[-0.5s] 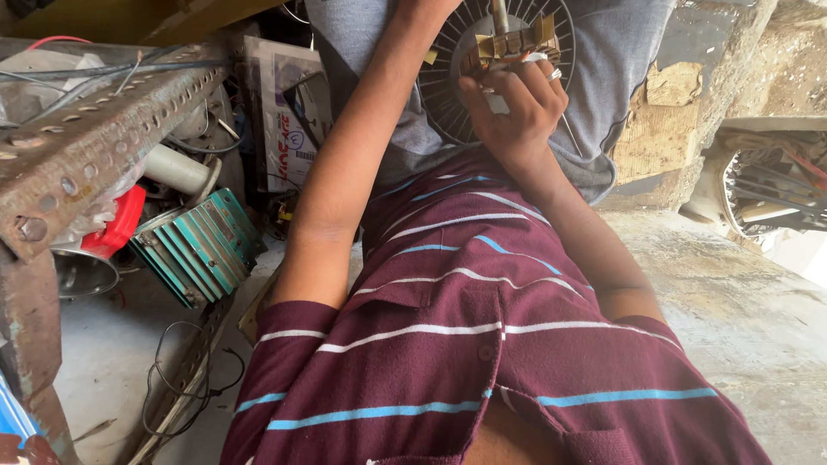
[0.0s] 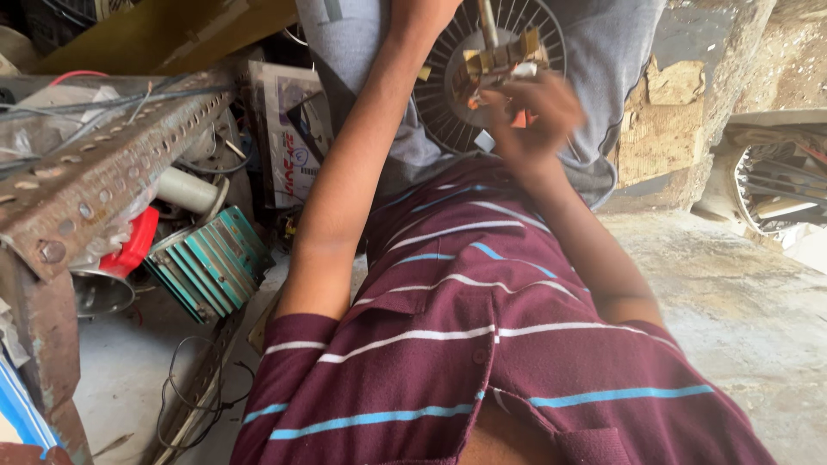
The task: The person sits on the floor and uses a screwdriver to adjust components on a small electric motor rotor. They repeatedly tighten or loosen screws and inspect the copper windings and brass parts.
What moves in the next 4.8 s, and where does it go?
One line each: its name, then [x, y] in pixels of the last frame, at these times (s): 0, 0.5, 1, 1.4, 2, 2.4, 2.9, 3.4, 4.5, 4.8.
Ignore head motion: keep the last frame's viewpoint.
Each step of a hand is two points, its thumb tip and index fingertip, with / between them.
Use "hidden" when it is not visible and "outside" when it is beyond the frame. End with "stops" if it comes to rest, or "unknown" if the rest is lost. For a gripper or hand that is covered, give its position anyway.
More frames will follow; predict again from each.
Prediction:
small motor armature with shaft and copper windings: [501, 65] [488, 73] [478, 72] [467, 69] [477, 72] [479, 65] [490, 67] [470, 71] [467, 70] [477, 73]
right hand: [496, 81]/[510, 81] outside/[490, 39] [478, 123]/[472, 112] [495, 68]/[500, 67] [467, 127]/[457, 107] [451, 99]/[456, 89] [475, 108]/[478, 107] [512, 9]/[477, 42] [492, 2]/[466, 38] [505, 46]/[496, 42]

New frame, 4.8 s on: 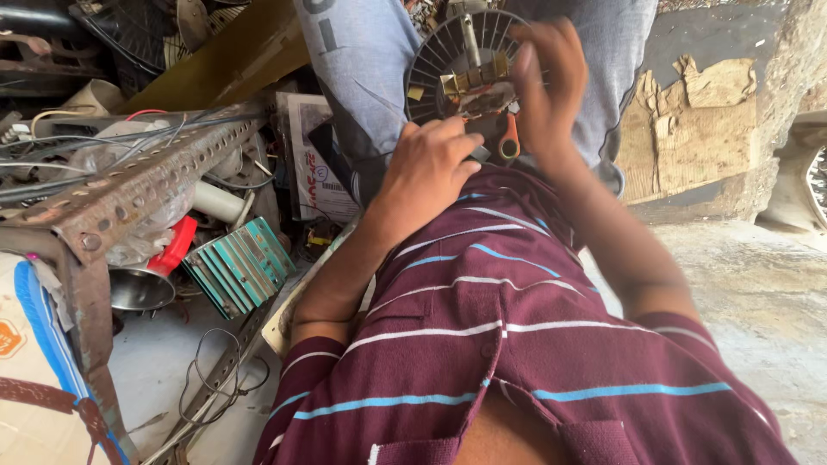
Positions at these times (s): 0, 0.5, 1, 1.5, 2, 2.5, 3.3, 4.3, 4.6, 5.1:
small motor armature with shaft and copper windings: [478, 88] [476, 83] [475, 88] [478, 86] [490, 91] [507, 112] [517, 135] [524, 138] stops
right hand: [506, 61]/[499, 58] [487, 103]/[495, 99] [482, 34]/[484, 49] [488, 43]/[502, 30] [527, 32]/[533, 37] [510, 51]/[515, 64] [500, 82]/[498, 75] [538, 115]/[529, 109] [533, 107]/[525, 99] [540, 88]/[531, 99]

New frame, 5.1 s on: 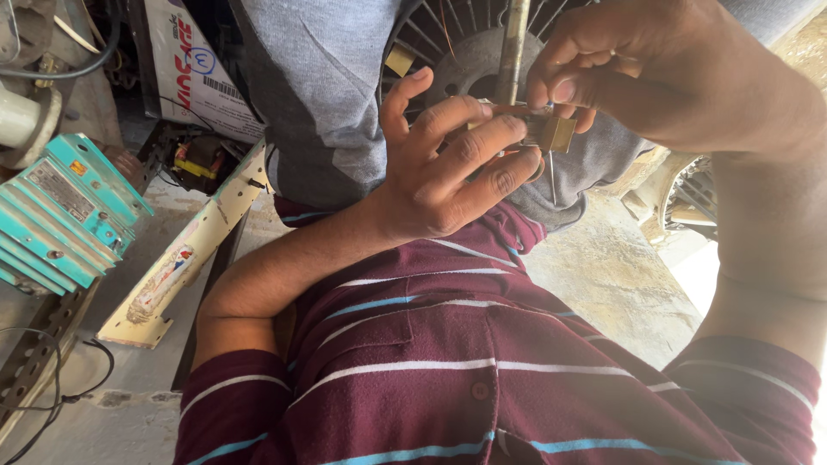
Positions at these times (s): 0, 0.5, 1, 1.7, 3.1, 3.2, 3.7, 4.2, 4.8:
small motor armature with shaft and copper windings: [519, 129] [528, 118] [501, 90] [503, 62] [495, 47] [498, 42] [508, 31] [500, 7] [501, 19]
left hand: [527, 166]/[532, 159] [538, 172]/[532, 161] [508, 139]/[488, 135] [564, 14]/[577, 4] outside outside [529, 42]/[545, 23] [484, 21]/outside [454, 36]/[485, 2]
right hand: [563, 84]/[545, 90] [587, 80]/[578, 83] [572, 49]/[589, 53] outside [534, 66]/[558, 47] [522, 65]/[554, 44] [499, 37]/[532, 11] [483, 30]/outside [485, 30]/outside

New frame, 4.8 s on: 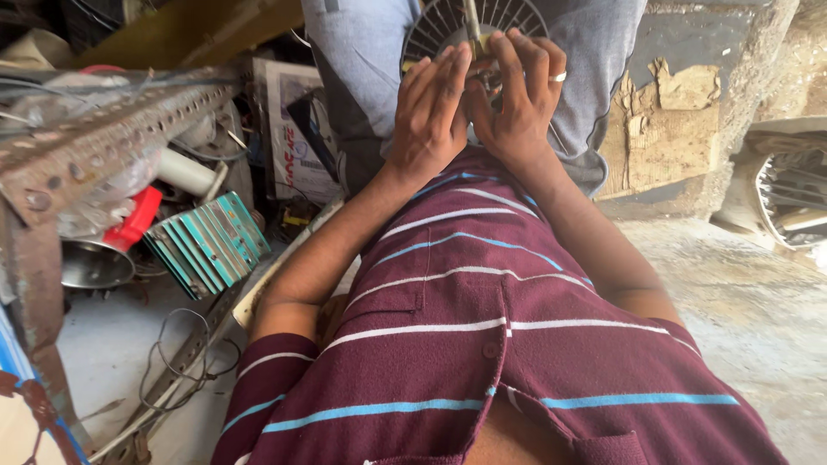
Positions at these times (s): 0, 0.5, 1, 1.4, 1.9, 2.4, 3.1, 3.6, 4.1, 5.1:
small motor armature with shaft and copper windings: [481, 67] [490, 66] [474, 48] [484, 61] [491, 76] [477, 70] [488, 66] [500, 63] [480, 62] [473, 60]
orange-handled scissors: [509, 110] [509, 110] [509, 110] [509, 110] [509, 110] [509, 110] [509, 106] [547, 130] [524, 99] [527, 99]
left hand: [456, 95]/[460, 52] [482, 88]/[483, 23] [476, 63]/[477, 19] [477, 74]/[478, 32] [488, 83]/[483, 36] [478, 90]/[440, 6] [521, 71]/outside [536, 68]/outside [511, 70]/[477, 1] [498, 70]/[466, 2]
right hand: [476, 83]/[497, 35] [480, 67]/[497, 22] [473, 63]/[482, 20] [483, 75]/[498, 29] [486, 83]/[500, 28] [529, 134]/[542, 112] [497, 135]/[524, 96] [552, 172]/[560, 144] [501, 150]/[511, 127] [494, 147]/[501, 133]

